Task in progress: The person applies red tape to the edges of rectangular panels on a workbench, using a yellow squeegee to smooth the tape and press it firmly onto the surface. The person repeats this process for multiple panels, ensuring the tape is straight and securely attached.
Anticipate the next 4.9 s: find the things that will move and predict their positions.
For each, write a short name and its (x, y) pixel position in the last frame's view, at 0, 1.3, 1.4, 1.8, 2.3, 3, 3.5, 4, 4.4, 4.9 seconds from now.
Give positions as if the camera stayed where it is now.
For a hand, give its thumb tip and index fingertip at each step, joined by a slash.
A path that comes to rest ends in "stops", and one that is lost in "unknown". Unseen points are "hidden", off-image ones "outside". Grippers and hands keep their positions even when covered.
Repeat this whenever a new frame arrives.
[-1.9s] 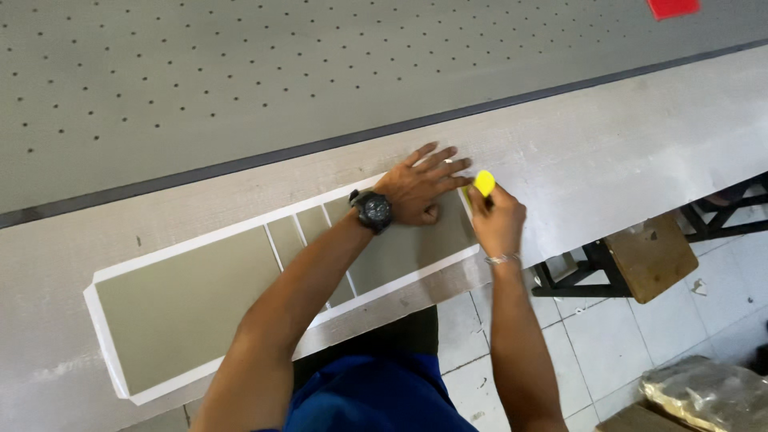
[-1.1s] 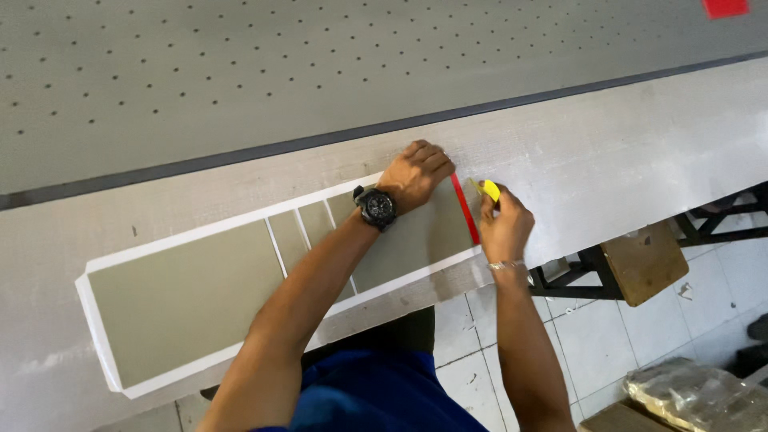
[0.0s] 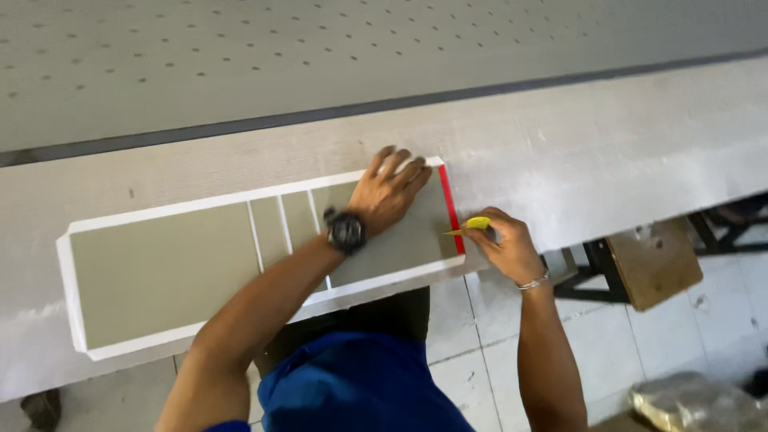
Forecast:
yellow plastic squeegee: (472, 224) (449, 139) (437, 138) (438, 173) (407, 167) (381, 170) (453, 179) (401, 165) (434, 169) (498, 141)
grey cardboard panel with red covering: (274, 250) (275, 251) (280, 245) (281, 234) (281, 226) (283, 226) (281, 227) (336, 222) stops
left hand: (415, 186)/(425, 174) (402, 217)/(372, 175) (405, 210)/(375, 172) (408, 200)/(378, 173) (392, 226)/(375, 172) (375, 208)/(378, 182) (308, 204)/(282, 155) (363, 198)/(351, 170) (358, 223)/(346, 178) (351, 215)/(338, 182)
right hand: (465, 231)/(467, 225) (441, 151)/(446, 139) (433, 154)/(435, 143) (453, 185)/(435, 170) (424, 173)/(409, 165) (391, 186)/(384, 175) (450, 178)/(453, 168) (409, 171)/(399, 170) (443, 176)/(430, 173) (488, 154)/(490, 149)

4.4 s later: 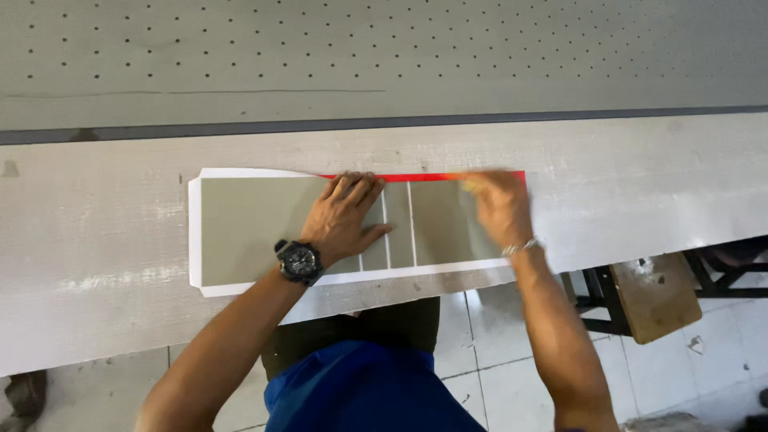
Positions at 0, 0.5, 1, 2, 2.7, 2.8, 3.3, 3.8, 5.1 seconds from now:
yellow plastic squeegee: (463, 182) (523, 162) (445, 184) (426, 211) (401, 175) (417, 158) (355, 213) (321, 208) (585, 174)
grey cardboard panel with red covering: (370, 226) (366, 225) (367, 224) (437, 217) (436, 219) (435, 219) (435, 219) (423, 219) (426, 214)
left hand: (389, 228)/(381, 184) (381, 220)/(372, 187) (354, 210)/(351, 178) (391, 222)/(382, 177) (379, 224)/(373, 183) (365, 223)/(355, 176) (340, 216)/(327, 180) (337, 233)/(273, 174) (440, 219)/(421, 167)
right hand: (470, 190)/(460, 186) (513, 173)/(516, 168) (447, 188)/(449, 188) (440, 215)/(421, 209) (403, 177)/(409, 176) (415, 169)/(423, 172) (362, 211)/(350, 207) (327, 213)/(316, 210) (585, 175)/(591, 181)

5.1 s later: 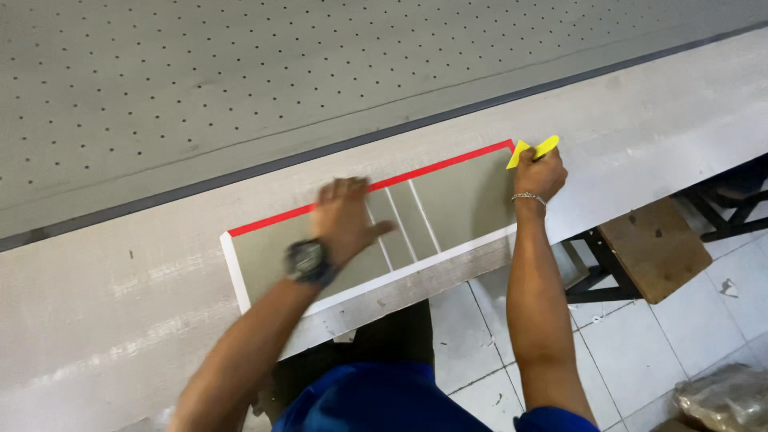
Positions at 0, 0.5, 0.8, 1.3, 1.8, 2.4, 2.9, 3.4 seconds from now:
yellow plastic squeegee: (532, 151) (585, 235) (554, 222) (380, 293) (492, 210) (475, 217) (420, 224) (439, 194)
grey cardboard panel with red covering: (384, 228) (369, 251) (277, 218) (303, 300) stops
left hand: (390, 231)/(361, 187) (384, 210)/(372, 190) (247, 239)/(252, 239) (338, 310)/(344, 292) (378, 244)/(378, 229) (423, 210)/(437, 181) (417, 193)/(424, 194) (408, 174)/(410, 173)
right hand: (532, 153)/(539, 157) (583, 233)/(584, 235) (553, 222)/(556, 215) (381, 294)/(382, 283) (489, 211)/(491, 206) (469, 216)/(476, 215) (426, 227)/(422, 220) (432, 192)/(428, 189)

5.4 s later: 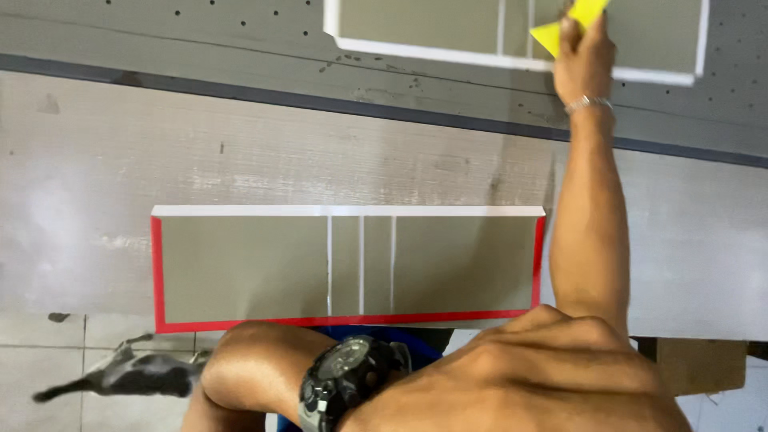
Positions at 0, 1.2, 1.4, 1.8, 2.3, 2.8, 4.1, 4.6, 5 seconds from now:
yellow plastic squeegee: (566, 24) (709, 242) (727, 244) (759, 259) (579, 205) (562, 198) (556, 245) (491, 222) (476, 163)
grey cardboard panel with red covering: (348, 266) (365, 236) (343, 242) (353, 231) (348, 227) (342, 224) (335, 223) (331, 235) (350, 232)
grey cardboard panel with red covering: (516, 24) outside (744, 259) (756, 253) (744, 250) stops
left hand: outside (494, 251)/(471, 193) (481, 241)/(466, 190) (483, 241)/(465, 194) (478, 240)/(472, 188) (475, 237)/(469, 191) (443, 249)/(452, 211) (416, 234)/(421, 186) (396, 220)/(387, 175)
right hand: (572, 23)/(578, 17) (730, 249)/(735, 252) (748, 236)/(761, 245) (759, 254)/(757, 245) (576, 211)/(584, 204) (556, 203)/(564, 195) (542, 250)/(543, 242) (489, 232)/(489, 229) (474, 170)/(473, 162)

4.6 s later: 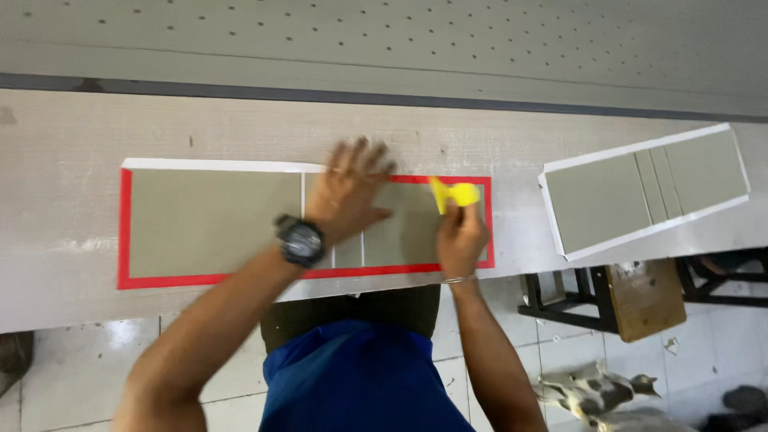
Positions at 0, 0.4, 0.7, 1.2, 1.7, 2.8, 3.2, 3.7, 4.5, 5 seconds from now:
yellow plastic squeegee: (454, 194) (432, 142) (400, 188) (363, 203) (375, 161) (371, 167) (332, 173) (310, 174) (270, 202) (238, 211)
grey cardboard panel with red covering: (314, 223) (328, 219) (325, 218) (320, 221) (318, 218) (350, 217) (347, 217) (345, 213) (332, 222) (321, 232)
left hand: (391, 214)/(389, 168) (372, 200)/(358, 160) (375, 198)/(357, 163) (353, 207)/(347, 183) (352, 202)/(345, 186) (328, 213)/(312, 173) (322, 210)/(311, 177) (307, 205)/(304, 182) (257, 210)/(237, 178) (206, 219)/(164, 184)
right hand: (453, 203)/(452, 202) (432, 148)/(429, 141) (410, 186)/(396, 187) (382, 202)/(363, 199) (390, 175)/(387, 165) (382, 172)/(371, 168) (343, 181)/(335, 171) (318, 175)/(307, 170) (280, 201)/(267, 201) (249, 203)/(234, 206)

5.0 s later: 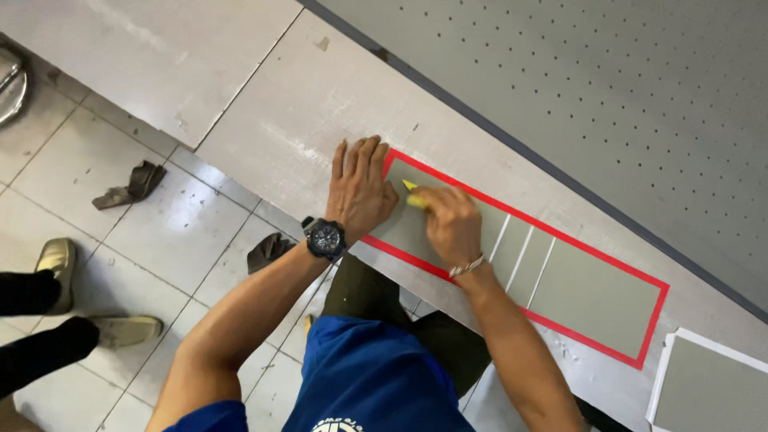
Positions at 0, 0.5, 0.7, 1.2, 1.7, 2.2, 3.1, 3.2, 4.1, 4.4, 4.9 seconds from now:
yellow plastic squeegee: (415, 194) (520, 194) (673, 288) (673, 304) outside (705, 233) (707, 430) (688, 415) (592, 405) (642, 389) (614, 341)
grey cardboard panel with red covering: (502, 252) (549, 254) (615, 255) (699, 312) outside outside outside stops
grey cardboard panel with red covering: (720, 392) (720, 392) (720, 392) (720, 392) (720, 392) outside (618, 337) (565, 304) (457, 231) (457, 256) (453, 264)
left hand: (387, 185)/(386, 145) (393, 187)/(406, 156) (401, 188)/(408, 155) (407, 154)/(414, 129) (576, 305)/(611, 291) (637, 427)/(666, 403) (500, 333)/(510, 300) (458, 289)/(458, 262) (585, 308)/(625, 302) (614, 325)/(673, 333) (623, 325)/(639, 332)
right hand: (426, 193)/(415, 189) (515, 204)/(524, 199) (659, 290)/(673, 295) (671, 301)/(667, 306) outside (700, 241)/(715, 236) (700, 426)/(707, 424) (682, 410)/(689, 402) (585, 400)/(597, 400) (629, 380)/(640, 384) (610, 353)/(616, 341)

